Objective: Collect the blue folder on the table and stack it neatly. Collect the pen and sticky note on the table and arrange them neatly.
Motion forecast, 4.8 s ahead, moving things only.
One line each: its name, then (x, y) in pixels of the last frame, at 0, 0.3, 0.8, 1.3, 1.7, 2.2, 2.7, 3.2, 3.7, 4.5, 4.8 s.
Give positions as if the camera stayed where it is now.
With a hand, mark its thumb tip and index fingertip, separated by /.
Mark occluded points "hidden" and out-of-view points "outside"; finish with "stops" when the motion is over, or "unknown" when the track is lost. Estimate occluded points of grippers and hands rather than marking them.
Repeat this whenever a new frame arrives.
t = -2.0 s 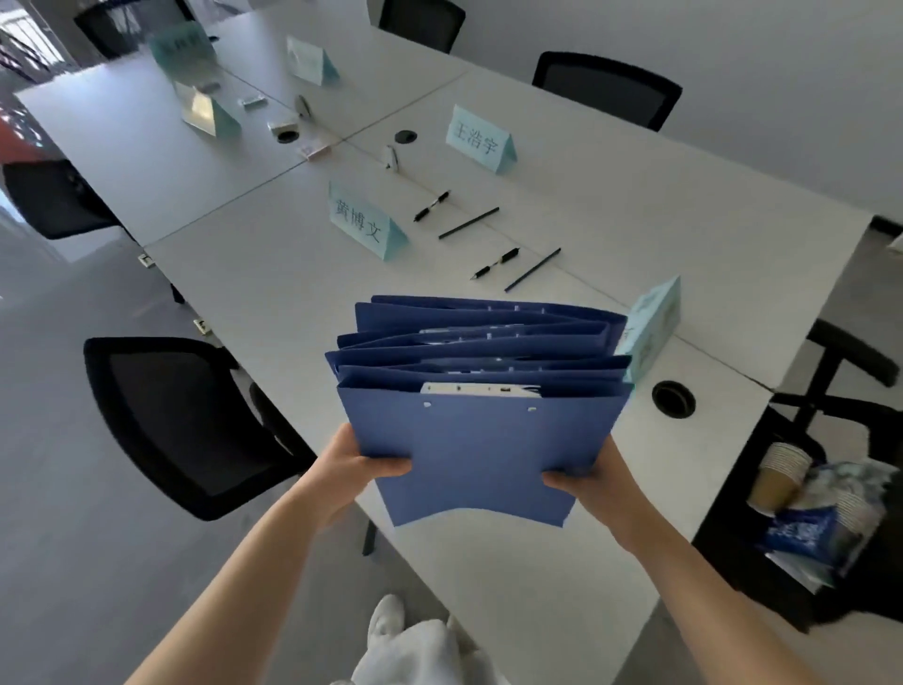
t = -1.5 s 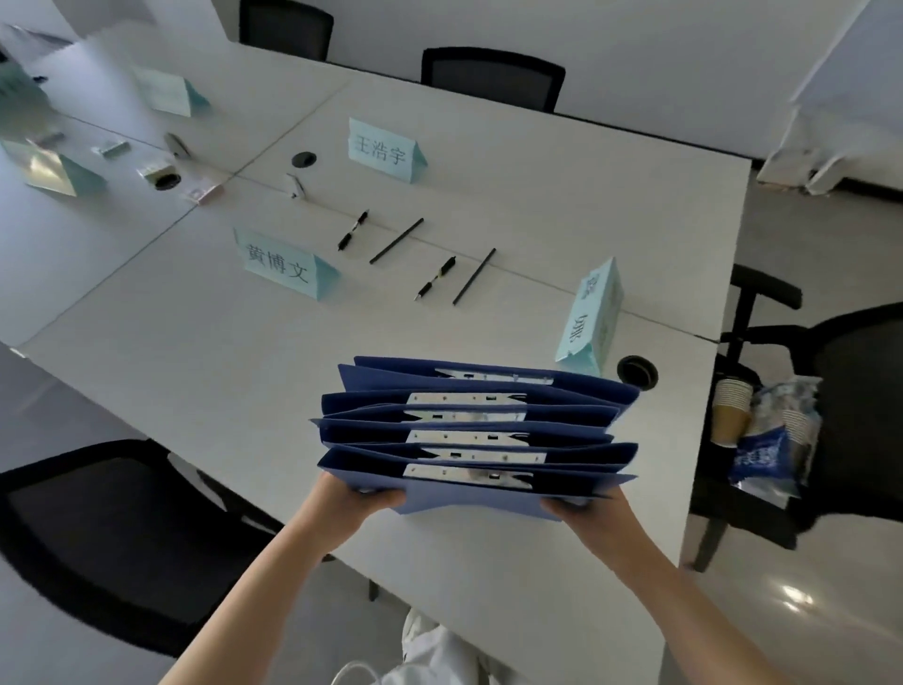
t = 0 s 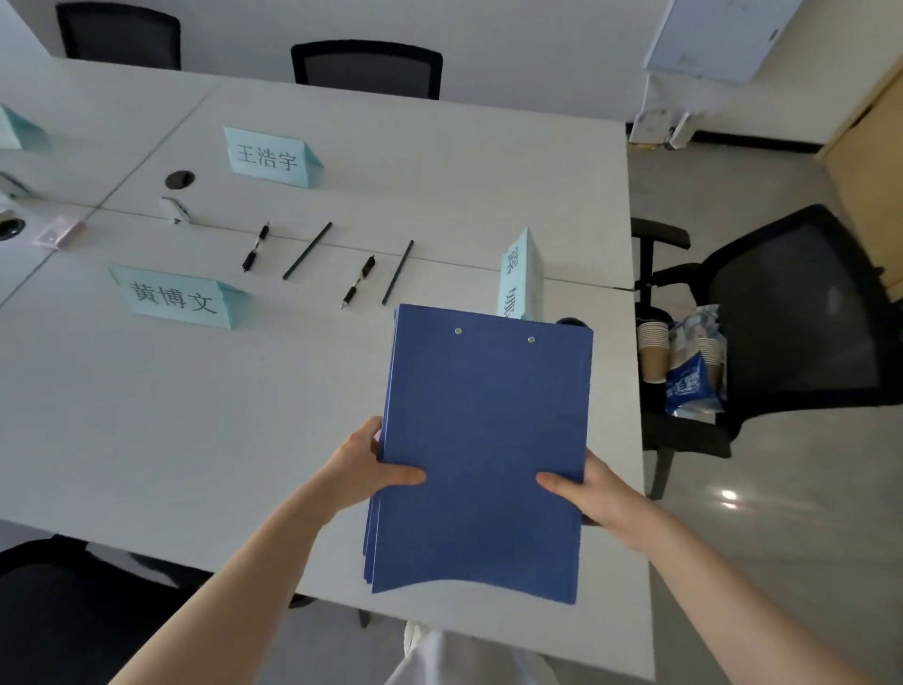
stack of blue folders: (483, 452) (483, 485) (479, 484) (478, 470) (500, 454) stops
black pen: (358, 280) (358, 280) (358, 280) (358, 280) (358, 280) (358, 280) (358, 280) (358, 280) (361, 271) (245, 226) (251, 235)
dark green pencil: (398, 271) (398, 271) (398, 271) (398, 271) (398, 271) (398, 271) (398, 271) (398, 271) (395, 273) (327, 241) (327, 247)
left hand: (422, 478)/(407, 426) (442, 486)/(428, 457) (441, 486)/(437, 467) (415, 470)/(401, 457) (396, 492)/(390, 475) (314, 503)/(321, 491) (224, 393)/(241, 386) (325, 275)/(332, 272) (350, 274)/(351, 273) (251, 237)/(245, 240) (251, 247)/(248, 249)
right hand: (535, 475)/(539, 444) (540, 491)/(546, 485) (537, 494)/(545, 488) (559, 498)/(566, 497) (577, 501)/(582, 500) (467, 461)/(472, 431) (351, 360)/(364, 348) (399, 263)/(395, 265) (392, 263)/(401, 271) (318, 235)/(318, 235) (317, 242)/(320, 242)

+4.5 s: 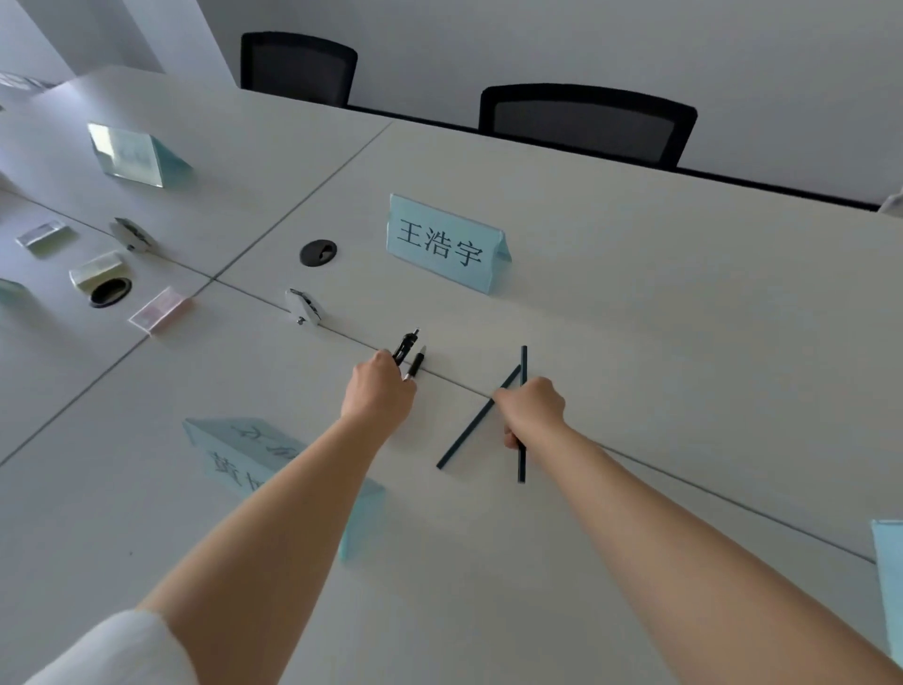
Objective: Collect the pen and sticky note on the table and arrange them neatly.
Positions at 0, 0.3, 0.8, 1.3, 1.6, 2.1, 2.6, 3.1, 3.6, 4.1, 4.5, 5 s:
black pen: (397, 356) (401, 367) (376, 399) hidden hidden hidden outside outside outside (5, 227) (100, 255) (68, 242)
black pen: (415, 366) (410, 370) (399, 394) hidden hidden hidden outside outside outside (9, 220) (104, 252) (71, 239)
dark green pencil: (523, 414) (512, 409) (513, 482) outside hidden hidden outside outside outside (126, 307) (174, 324) (130, 297)
dark green pencil: (480, 415) (485, 425) (503, 506) outside hidden hidden outside outside outside (112, 304) (165, 318) (118, 290)
yellow sticky note pad: (97, 270) (97, 270) (97, 270) (97, 270) (97, 270) (97, 270) (97, 270) (97, 270) (97, 270) (97, 270) (108, 260) (79, 249)
pink sticky note pad: (159, 309) (159, 309) (159, 309) (159, 309) (159, 309) (159, 309) (159, 309) (159, 309) (159, 309) (159, 309) (164, 304) (121, 276)
left hand: (402, 378)/(392, 377) (396, 388)/(392, 389) (390, 406)/(374, 438) unknown
right hand: (509, 398)/(513, 404) (501, 399)/(500, 396) (490, 454)/(484, 472) outside unknown

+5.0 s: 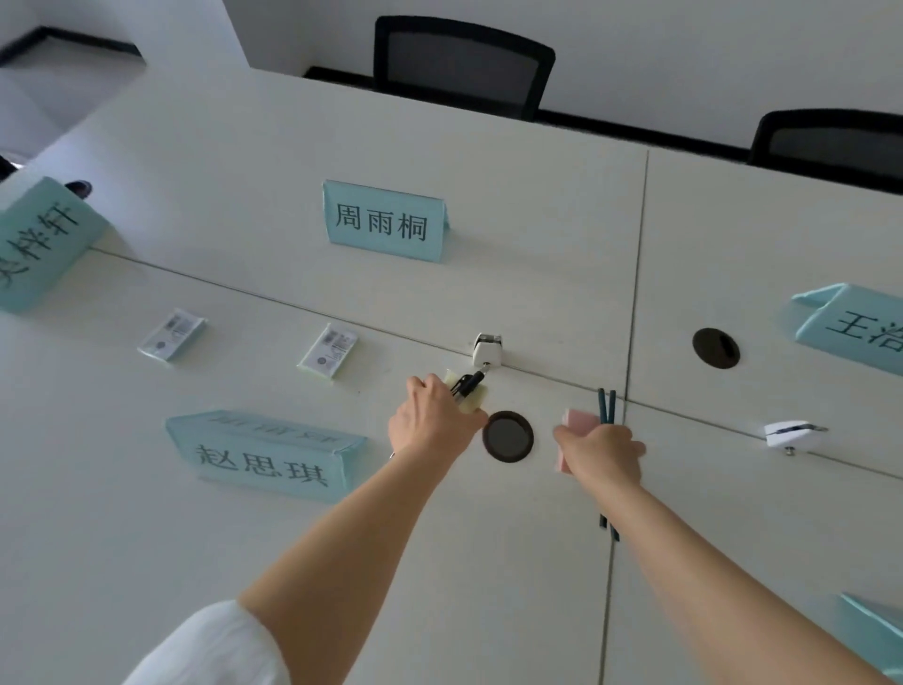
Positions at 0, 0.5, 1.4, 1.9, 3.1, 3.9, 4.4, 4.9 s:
black pen: (460, 387) (216, 320) (161, 315) (142, 321) outside hidden hidden hidden
black pen: (470, 384) (244, 318) (184, 315) (169, 321) outside hidden hidden hidden
dark green pencil: (614, 463) (414, 378) (358, 349) (355, 355) outside hidden hidden hidden
dark green pencil: (602, 458) (415, 371) (368, 347) (363, 352) outside hidden hidden hidden
yellow sticky note pad: (467, 391) (247, 327) (191, 330) (176, 339) outside hidden hidden hidden
pink sticky note pad: (578, 432) (377, 349) (326, 336) (313, 345) outside hidden hidden hidden
blue sticky note pad: (172, 336) (172, 336) (200, 325) (191, 333) outside hidden hidden hidden
green sticky note pad: (329, 352) (329, 352) (322, 366) (321, 378) outside hidden hidden hidden
left hand: (481, 410)/(438, 397) (267, 344)/(224, 342) (206, 336)/(169, 336) (179, 348)/(148, 337) outside unknown
right hand: (560, 430)/(608, 439) (354, 354)/(405, 350) (320, 355)/(363, 334) (311, 376)/(356, 349) outside unknown

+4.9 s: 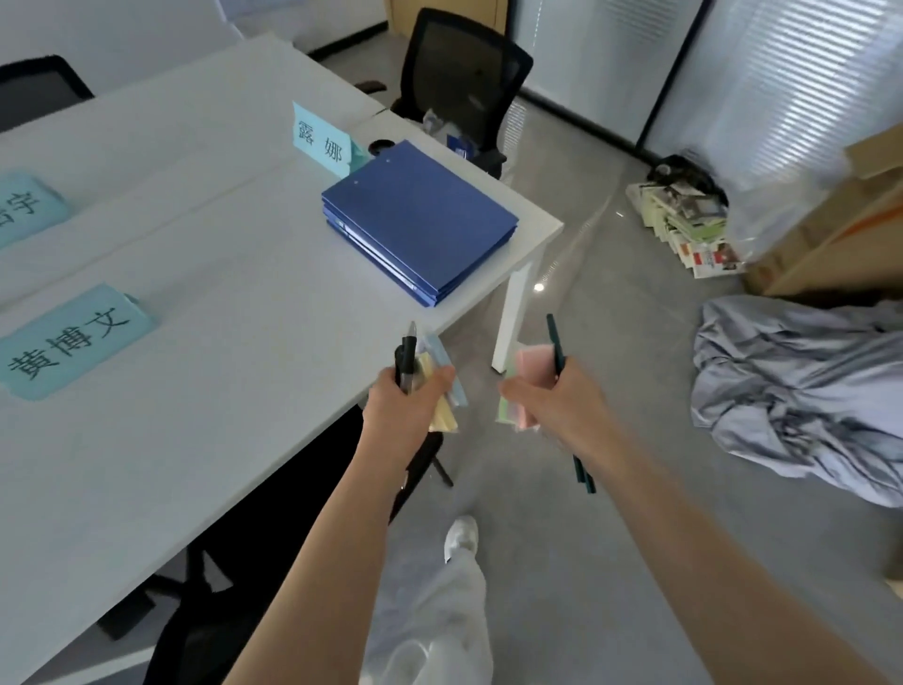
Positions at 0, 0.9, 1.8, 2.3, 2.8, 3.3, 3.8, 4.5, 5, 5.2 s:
black pen: (401, 374) (448, 227) (288, 338) (288, 334) (317, 305) (365, 290) stops
black pen: (409, 363) (450, 222) (294, 334) (292, 328) (321, 301) (355, 282) stops
dark green pencil: (569, 403) (559, 207) (379, 289) (374, 304) (378, 269) (385, 280) stops
dark green pencil: (564, 403) (556, 209) (377, 292) (373, 306) (379, 275) (379, 282) stops
yellow sticky note pad: (435, 393) (482, 218) (317, 337) (321, 335) (313, 335) stops
pink sticky note pad: (533, 379) (535, 187) (352, 286) (345, 301) stops
blue sticky note pad: (443, 367) (483, 197) (317, 322) (328, 318) hidden hidden hidden hidden hidden hidden
green sticky note pad: (508, 398) (525, 198) (347, 297) (337, 313) hidden hidden hidden hidden hidden hidden
left hand: (446, 364)/(425, 378) (488, 191)/(468, 213) (322, 316)/(293, 339) (324, 311)/(296, 332) (324, 285)/(327, 286) (350, 268)/(356, 268) (344, 283)/(346, 282) (462, 350)/(461, 327) (395, 351)/(391, 320) (373, 339)/(370, 306)
right hand: (502, 382)/(528, 366) (521, 187)/(535, 184) (339, 293)/(356, 282) (325, 310)/(353, 299) (364, 257)/(362, 261) (380, 238)/(378, 241) (391, 247)/(391, 253) (477, 272)/(465, 277) (461, 181)/(448, 184) (457, 172)/(445, 175)

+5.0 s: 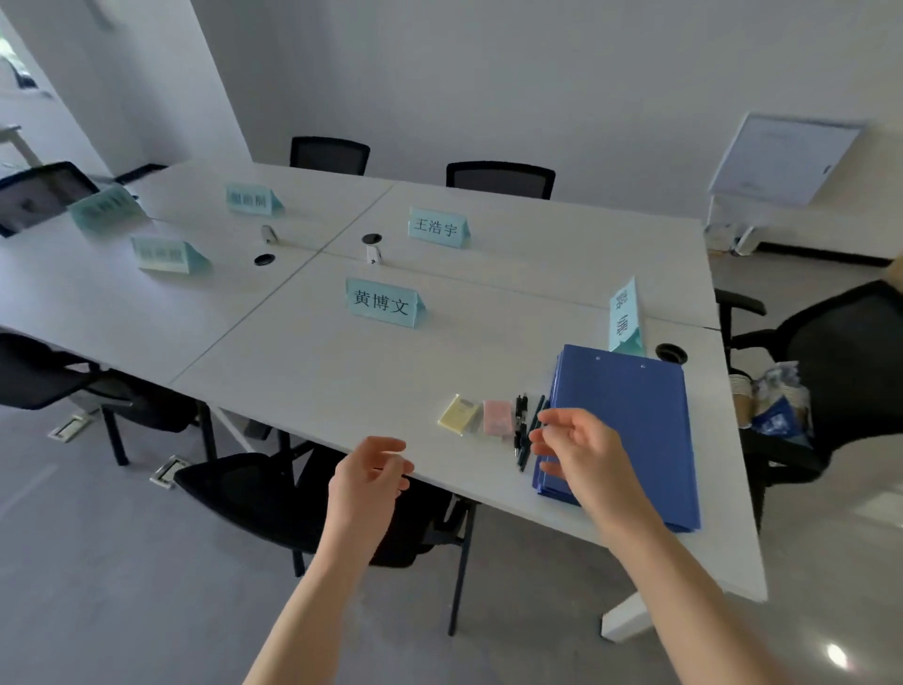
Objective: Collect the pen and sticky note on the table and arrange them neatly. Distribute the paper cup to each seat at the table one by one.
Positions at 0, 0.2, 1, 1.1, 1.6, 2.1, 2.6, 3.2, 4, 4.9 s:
stack of brown paper cups: (741, 400) (741, 400) (741, 400) (741, 400) (741, 400) (741, 400) (741, 397) (765, 363) (806, 306) (752, 326)
brown paper cup: hidden hidden hidden hidden hidden hidden hidden hidden (797, 283) (724, 307)
left hand: (388, 467)/(406, 450) (383, 446)/(401, 429) (794, 470)/(808, 458) (837, 470)/(840, 457) (840, 385)/(825, 375) (779, 369)/(759, 362) (750, 408)/(719, 400) (782, 383)/(750, 344) (817, 330)/(786, 284) (755, 343)/(722, 308)
right hand: (551, 429)/(537, 421) (551, 420)/(537, 413) outside outside outside/(890, 353) (788, 340)/(780, 342) (752, 376)/(735, 378) (762, 354)/(754, 357) (793, 291)/(773, 296) (714, 330)/(710, 305)

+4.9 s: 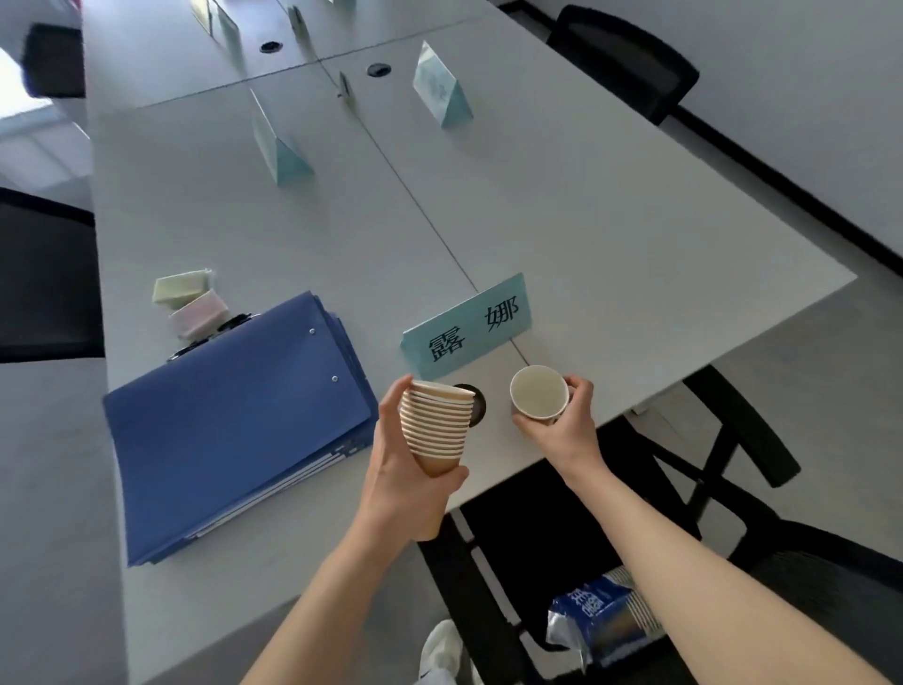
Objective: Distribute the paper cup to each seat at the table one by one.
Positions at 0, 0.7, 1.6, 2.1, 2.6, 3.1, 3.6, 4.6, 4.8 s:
stack of brown paper cups: (435, 441) (280, 571) outside outside outside outside outside outside outside
brown paper cup: (539, 397) (506, 464) hidden hidden hidden hidden hidden hidden hidden
brown paper cup: hidden hidden hidden outside outside outside (18, 141) (99, 148) (99, 148)
left hand: (460, 471)/(414, 377) (335, 607)/(227, 510) outside outside outside outside outside outside outside
right hand: (512, 418)/(559, 384) (303, 492)/(290, 469) outside outside outside outside outside/(49, 139) (10, 126)/(1, 121) outside

